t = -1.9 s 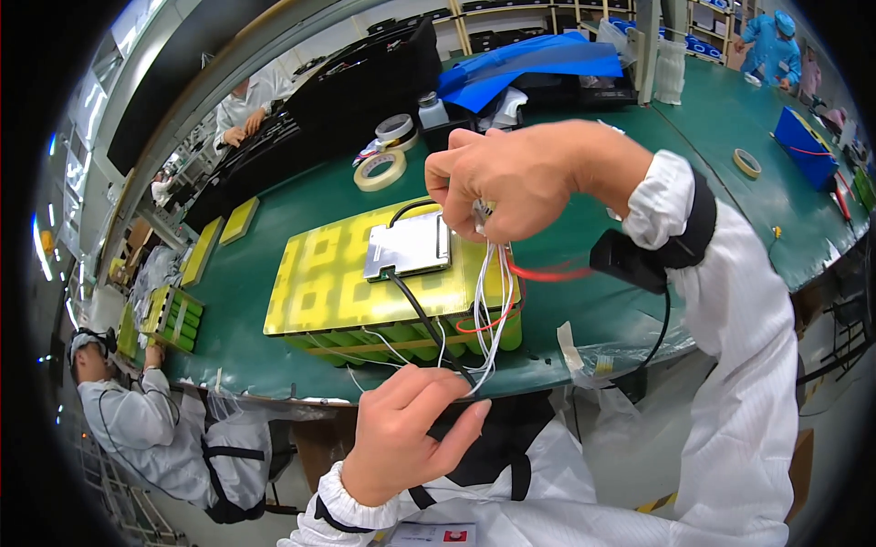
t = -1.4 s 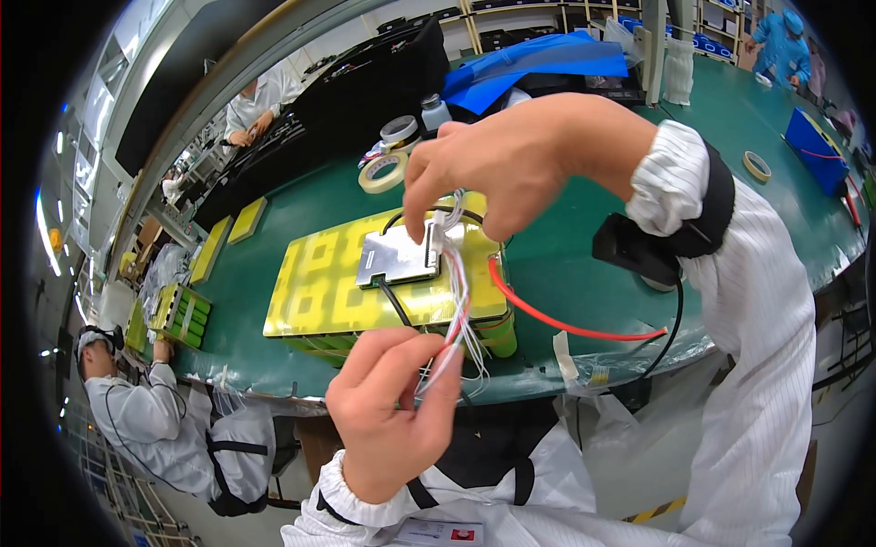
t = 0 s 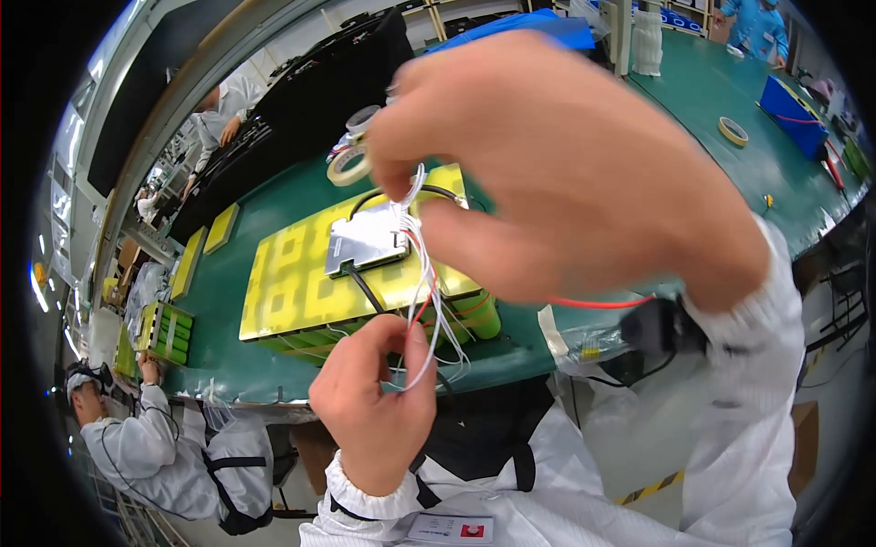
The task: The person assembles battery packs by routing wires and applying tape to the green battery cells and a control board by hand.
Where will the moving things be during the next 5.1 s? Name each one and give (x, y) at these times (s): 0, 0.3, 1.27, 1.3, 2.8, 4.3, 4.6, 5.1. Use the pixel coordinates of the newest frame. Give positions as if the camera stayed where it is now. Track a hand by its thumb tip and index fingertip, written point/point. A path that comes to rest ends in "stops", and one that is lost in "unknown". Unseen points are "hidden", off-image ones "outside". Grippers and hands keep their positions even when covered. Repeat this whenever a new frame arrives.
bundle of white wires: (427, 294) (406, 290) (431, 299) (433, 299) (471, 291) (463, 304) stops
thick black cable: (372, 301) (372, 301) (372, 301) (372, 301) (288, 343) (360, 252) (367, 257) (504, 197)
thin red wire: (430, 294) (389, 321) (431, 332) (433, 332) (463, 324) (407, 333) stops
left hand: (415, 335)/(402, 327) (377, 327)/(367, 323) (426, 364)/(419, 354) (431, 367)/(424, 355) (290, 236)/(305, 223) (317, 271)/(300, 270) (342, 275)/(316, 285) (256, 325)/(224, 274)
right hand: (459, 229)/(427, 218) (494, 351)/(488, 329) (445, 341)/(452, 331) (447, 342)/(454, 332) (458, 311)/(481, 319) (475, 222)/(479, 220) (448, 237)/(436, 224) (628, 165)/(629, 156)

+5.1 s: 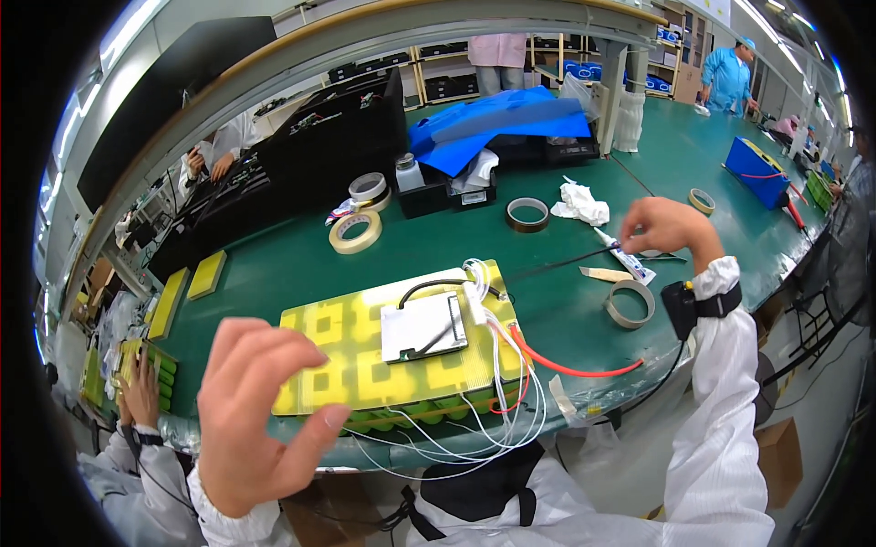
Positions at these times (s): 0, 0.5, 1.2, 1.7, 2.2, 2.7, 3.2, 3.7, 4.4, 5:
bundle of white wires: (512, 376) (512, 376) (500, 372) (497, 365) (497, 369) (491, 376) (549, 346) (551, 317) (583, 341) (519, 390)
thick black cable: (517, 276) (517, 325) (511, 317) stops
left hand: (341, 407)/(309, 356) (408, 460)/(398, 430) (503, 468)/(500, 444) (506, 396)/(494, 397) (510, 436)/(504, 419) (422, 488)/(425, 480) (352, 443)/(344, 435) (364, 436)/(358, 430) (374, 442)/(365, 434) (319, 462)/(320, 452)
right hand: (627, 251)/(627, 242) (629, 318)/(623, 305) (479, 325)/(496, 328) (470, 333)/(498, 334) (498, 393)/(516, 398) (493, 401)/(503, 405) (530, 389)/(548, 383) (540, 375)/(556, 371) (553, 377)/(565, 366) (509, 408)/(532, 394)

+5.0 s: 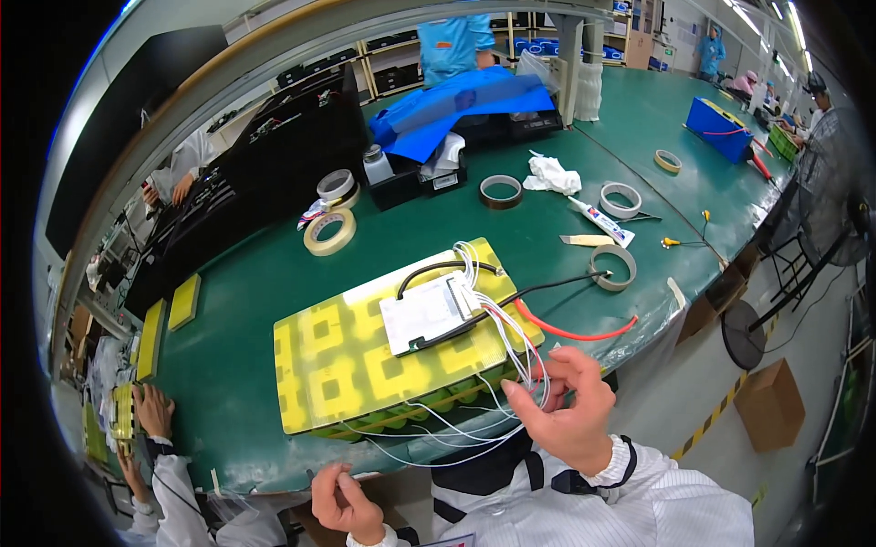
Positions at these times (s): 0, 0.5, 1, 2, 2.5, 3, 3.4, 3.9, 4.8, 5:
bundle of white wires: (523, 362) (500, 351) (497, 349) (495, 344) (482, 353) (458, 350) (451, 356) (453, 350) (511, 347) (518, 341)
thin red wire: (537, 362) (516, 356) hidden hidden (493, 360) (505, 363) (501, 369) (504, 358) (521, 351) (528, 342)
left hand: (335, 471)/(335, 460) (408, 306)/(433, 283) (445, 297)/(463, 288) (442, 375)/(440, 363) (507, 377)/(501, 376) (484, 369)/(472, 369) (481, 373)/(467, 372) (486, 365)/(472, 367) (409, 454)/(401, 453) (404, 449)/(399, 447)
right hand: (516, 381)/(537, 364) (502, 373)/(514, 370) (504, 374)/(516, 361) (500, 372)/(507, 386) (496, 390)/(492, 406) (520, 402)/(526, 386) (497, 423)/(509, 376) (488, 401)/(501, 374) (507, 373)/(509, 366) (514, 369)/(512, 362)

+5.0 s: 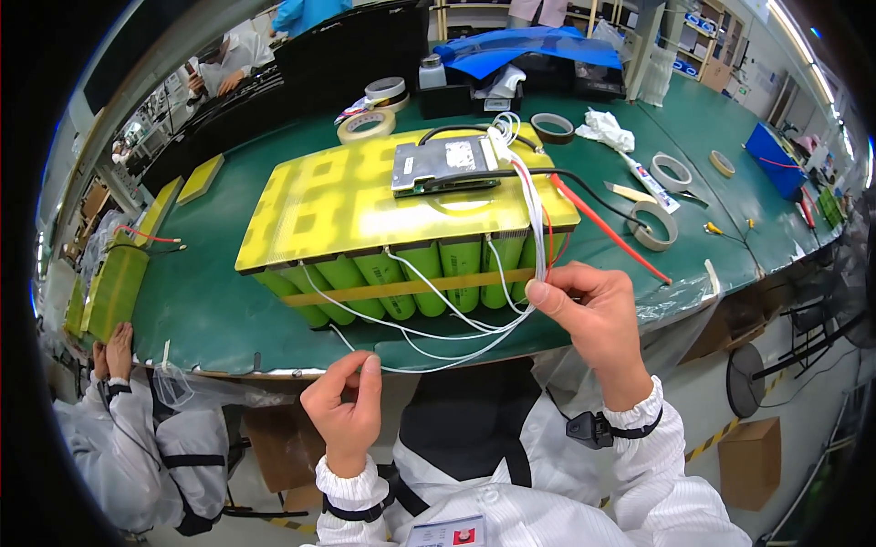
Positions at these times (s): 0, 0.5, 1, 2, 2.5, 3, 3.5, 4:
bundle of white wires: (539, 260) (548, 251) (554, 249) (521, 262) (514, 263) (508, 251) (522, 235) (509, 235)
thin red wire: (552, 260) (562, 250) (566, 247) (531, 277) (531, 277) (530, 263) (531, 237) (514, 240)
left hand: (372, 362)/(367, 358) (359, 368)/(357, 364) (317, 361)/(311, 354) (375, 374)/(370, 360) (475, 369)/(480, 336) (475, 361)/(476, 341) (464, 345)/(469, 333) (488, 316)/(496, 290)
right hand: (529, 288)/(527, 284) (532, 293)/(539, 288) (538, 286)/(547, 287) (555, 292)/(558, 280) (542, 294)/(542, 284) (528, 287)/(544, 274) (528, 260)/(535, 258) (513, 266)/(522, 266)

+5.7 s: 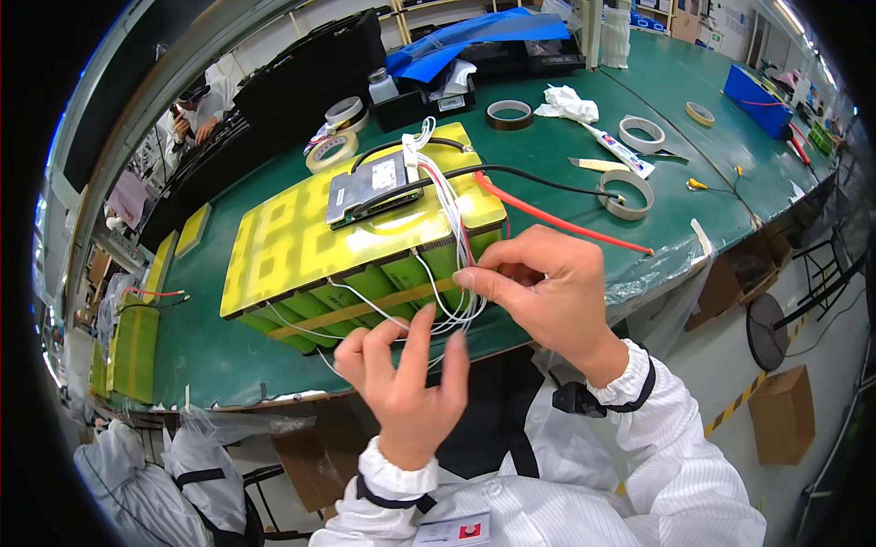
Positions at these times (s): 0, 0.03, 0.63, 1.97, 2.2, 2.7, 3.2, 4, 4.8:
bundle of white wires: (463, 260) (460, 261) (448, 263) (428, 267) (433, 267) (443, 271) (444, 272) (461, 264) (445, 256)
thin red wire: (472, 260) (470, 261) (481, 267) (486, 293) (491, 293) (507, 302) (511, 303) (512, 265) (517, 256)
left hand: (446, 340)/(432, 315) (457, 339)/(438, 313) (480, 333)/(439, 311) (459, 312)/(453, 301) (464, 306)/(460, 297) (464, 306)/(461, 300) (465, 340)/(451, 327) (479, 298)/(473, 287) (463, 291)/(447, 293)
right hand: (467, 278)/(486, 263) (469, 281)/(486, 268) (502, 242)/(500, 234) (498, 273)/(495, 256) (507, 288)/(500, 278) (522, 291)/(519, 290) (531, 290)/(541, 289) (506, 304)/(495, 294) (493, 288)/(504, 287)

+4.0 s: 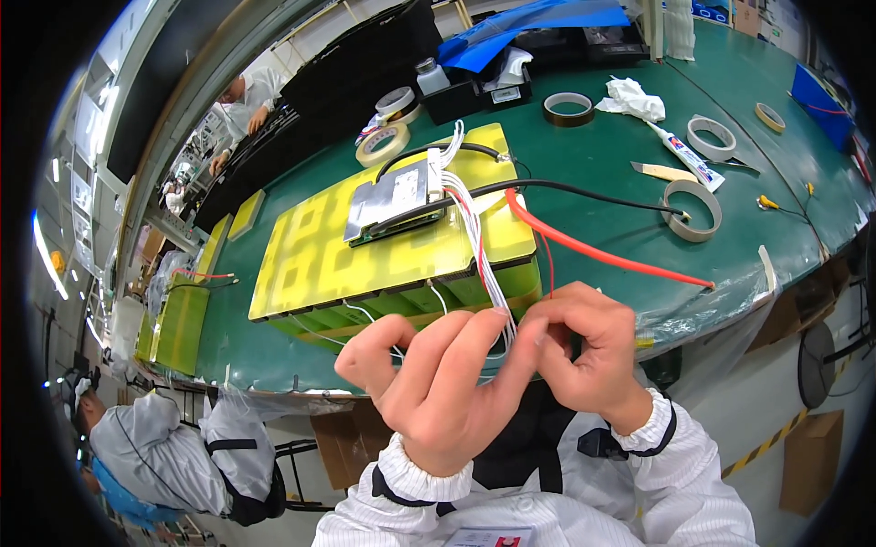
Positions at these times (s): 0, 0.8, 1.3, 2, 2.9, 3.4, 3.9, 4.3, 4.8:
bundle of white wires: (493, 284) (478, 273) (471, 277) (458, 276) (446, 280) (423, 276) (422, 275) (423, 275) (432, 284)
thin red wire: (552, 287) (558, 278) (549, 284) (548, 286) (541, 294) (530, 297) stops
left hand: (506, 327)/(493, 320) (493, 314)/(471, 317) (489, 308)/(455, 340) (466, 315)/(450, 329) (468, 320)/(462, 308) (454, 327)/(451, 321) stops
right hand: (538, 331)/(527, 320) (526, 313)/(539, 313) (517, 319)/(528, 316) (529, 312)/(543, 298) (540, 301)/(563, 264) (552, 278)/(549, 263) (543, 283)/(532, 260) (545, 292)/(534, 263) (542, 302)/(538, 273)

